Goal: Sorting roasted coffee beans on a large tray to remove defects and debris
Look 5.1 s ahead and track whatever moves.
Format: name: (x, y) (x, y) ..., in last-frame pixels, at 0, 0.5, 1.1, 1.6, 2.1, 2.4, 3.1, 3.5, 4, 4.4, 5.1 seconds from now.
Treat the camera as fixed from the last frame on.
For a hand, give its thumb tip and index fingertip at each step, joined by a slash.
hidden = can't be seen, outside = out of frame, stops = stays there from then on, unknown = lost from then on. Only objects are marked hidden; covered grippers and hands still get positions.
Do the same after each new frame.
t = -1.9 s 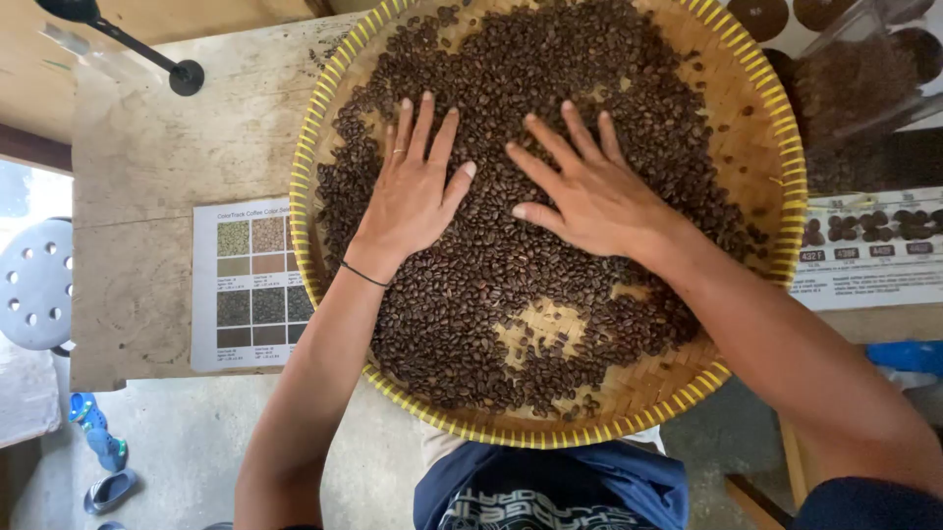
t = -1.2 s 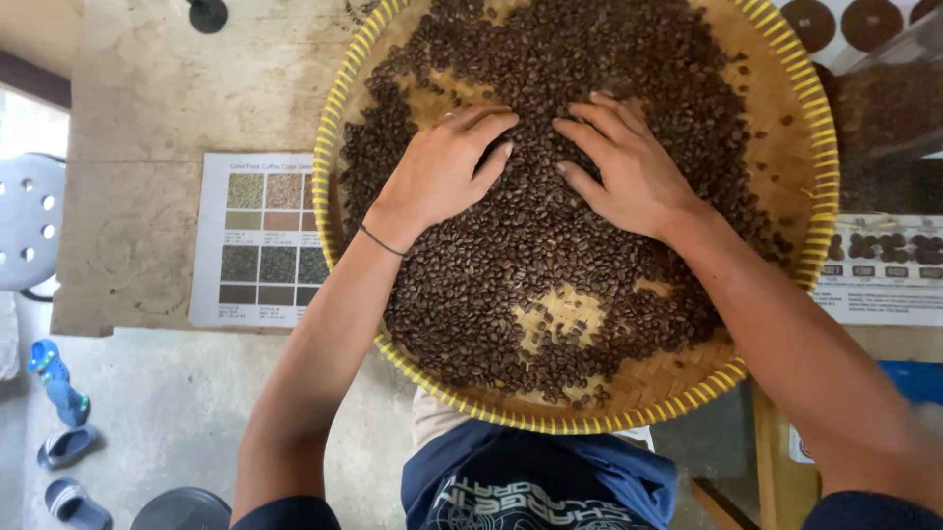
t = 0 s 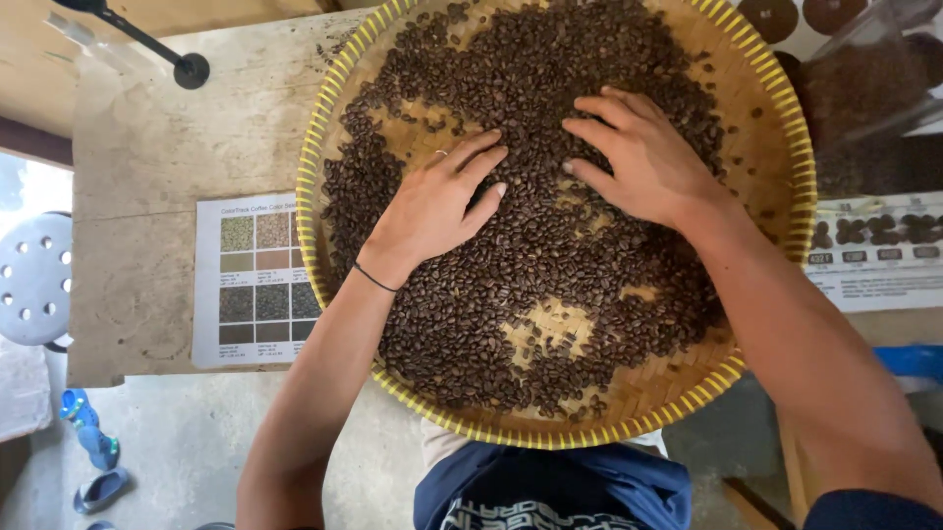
left hand: (504, 185)/(505, 148) (451, 147)/(422, 100) (511, 193)/(504, 129) (458, 152)/(431, 99) (481, 167)/(457, 114) (504, 209)/(496, 143) (485, 262)/(482, 223) (512, 133)/(525, 124) (490, 84)/(498, 61) (488, 80)/(490, 81) (409, 81)/(438, 92)
right hand: (575, 162)/(567, 119) (489, 239)/(469, 166) (534, 194)/(540, 113) (484, 202)/(473, 133) (549, 215)/(546, 147) (518, 295)/(512, 217) (534, 217)/(518, 204) (601, 81)/(592, 76) (580, 140)/(572, 136) (570, 148)/(554, 146) (462, 183)/(448, 167)

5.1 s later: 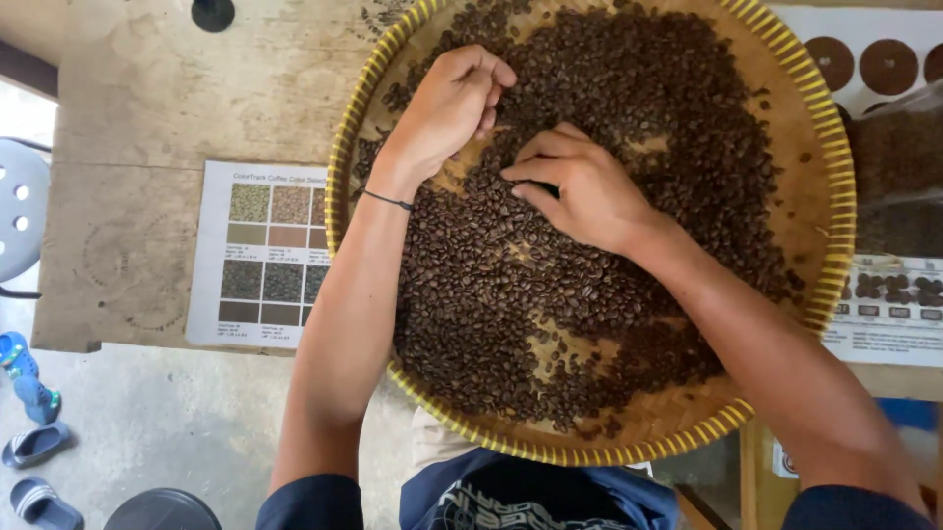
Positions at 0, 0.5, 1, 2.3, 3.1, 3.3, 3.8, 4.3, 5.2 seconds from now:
left hand: (481, 75)/(509, 91) (524, 129)/(533, 130) (534, 181)/(533, 169) (535, 77)/(520, 109) (519, 165)/(520, 156) (516, 152)/(514, 158) (527, 173)/(528, 175) (528, 128)/(530, 139) (544, 109)/(530, 136)
right hand: (517, 191)/(505, 173) (603, 159)/(592, 150) (634, 131)/(624, 120) (584, 238)/(575, 231) (639, 142)/(619, 155) (613, 152)/(594, 160) (594, 169)/(587, 172) (603, 153)/(600, 159) (582, 195)/(579, 187)

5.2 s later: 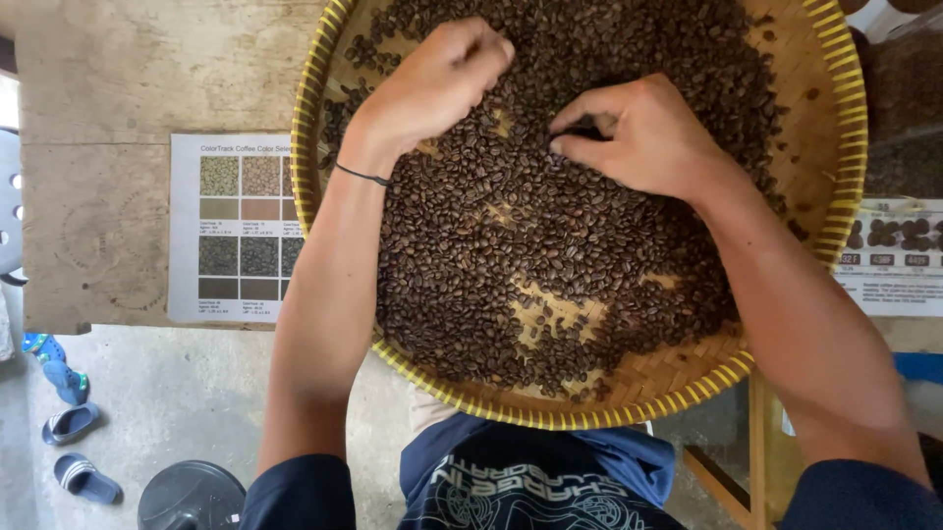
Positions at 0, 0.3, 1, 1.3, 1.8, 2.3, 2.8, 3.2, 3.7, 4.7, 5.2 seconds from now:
left hand: (508, 48)/(496, 81) (493, 15)/(490, 38) (491, 138)/(509, 145) (486, 197)/(494, 179) (458, 139)/(455, 160) (525, 186)/(534, 177) (526, 193)/(532, 182) (519, 155)/(520, 158) (499, 149)/(525, 156) (541, 193)/(543, 188) (469, 107)/(466, 107)
right hand: (559, 145)/(556, 137) (567, 130)/(549, 123) (546, 152)/(539, 146) (517, 193)/(507, 183) (556, 129)/(550, 135) (594, 102)/(587, 111) (566, 182)/(556, 186) (558, 201)/(550, 198) (579, 184)/(564, 185) (600, 132)/(594, 137) (587, 239)/(578, 243)

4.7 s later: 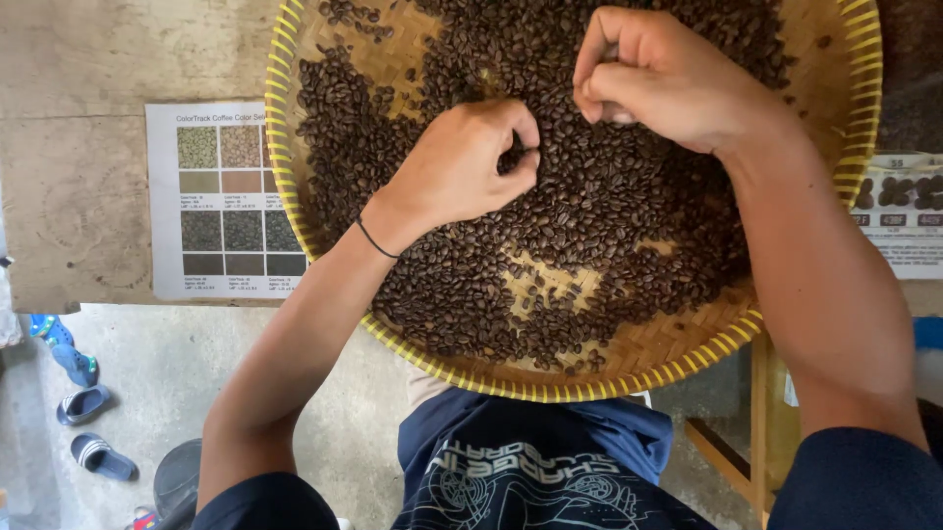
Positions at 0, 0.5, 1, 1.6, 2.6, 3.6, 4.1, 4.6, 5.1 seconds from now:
left hand: (532, 154)/(533, 149) (450, 58)/(447, 59) (417, 46)/(431, 47) (473, 105)/(469, 100) (516, 155)/(517, 165) (487, 167)/(466, 174) (517, 130)/(499, 150) (471, 19)/(464, 26) (438, 33)/(447, 37)
right hand: (592, 84)/(586, 89) (580, 201)/(571, 207) (561, 203)/(560, 196) (558, 81)/(564, 94) (545, 177)/(544, 180) (537, 129)/(543, 135) (557, 99)/(542, 90) (532, 121)/(528, 106) (570, 89)/(558, 81)

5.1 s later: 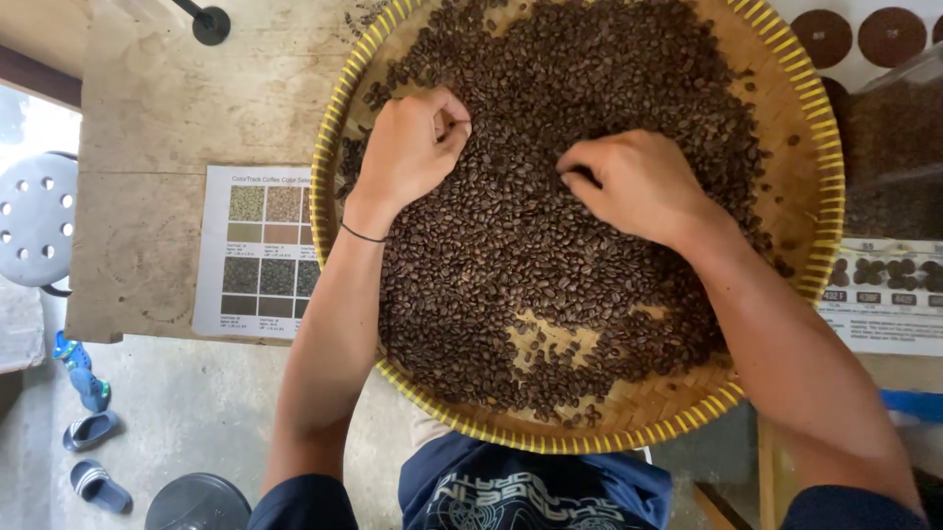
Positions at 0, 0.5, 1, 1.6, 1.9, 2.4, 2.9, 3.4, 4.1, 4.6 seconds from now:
left hand: (458, 128)/(466, 131) (451, 134)/(450, 137) (474, 167)/(476, 161) (495, 207)/(496, 198) (503, 198)/(503, 196) (503, 141)/(504, 169) (525, 175)/(537, 189) (508, 214)/(513, 214) (505, 124)/(491, 142) (526, 138)/(552, 148)
right hand: (568, 176)/(559, 168) (566, 185)/(569, 180) (585, 165)/(578, 155) (553, 176)/(552, 167) (571, 151)/(577, 152) (577, 231)/(570, 224) (626, 137)/(611, 164) (607, 134)/(592, 148) (612, 141)/(609, 145) (588, 160)/(584, 163)

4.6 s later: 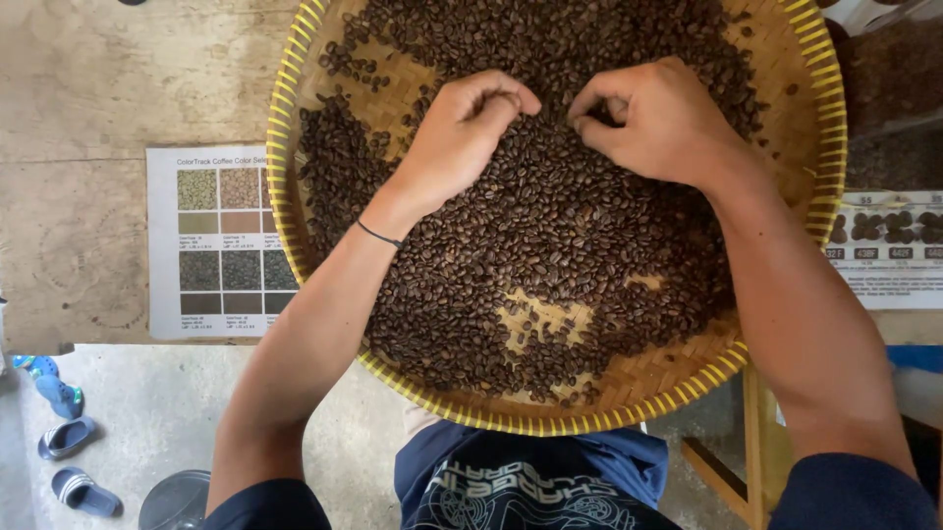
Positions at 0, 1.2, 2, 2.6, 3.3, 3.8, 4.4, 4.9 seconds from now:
left hand: (512, 100)/(541, 110) (509, 107)/(529, 98) (517, 143)/(527, 145) (482, 149)/(499, 141) (462, 111)/(476, 110) (483, 128)/(479, 136) (481, 127)/(486, 126) (502, 196)/(509, 193)
right hand: (580, 122)/(575, 126) (566, 114)/(558, 116) (590, 107)/(570, 119) (545, 142)/(541, 133) (539, 144)/(542, 131) (538, 152)/(546, 144) (511, 190)/(494, 176) (548, 173)/(541, 160)

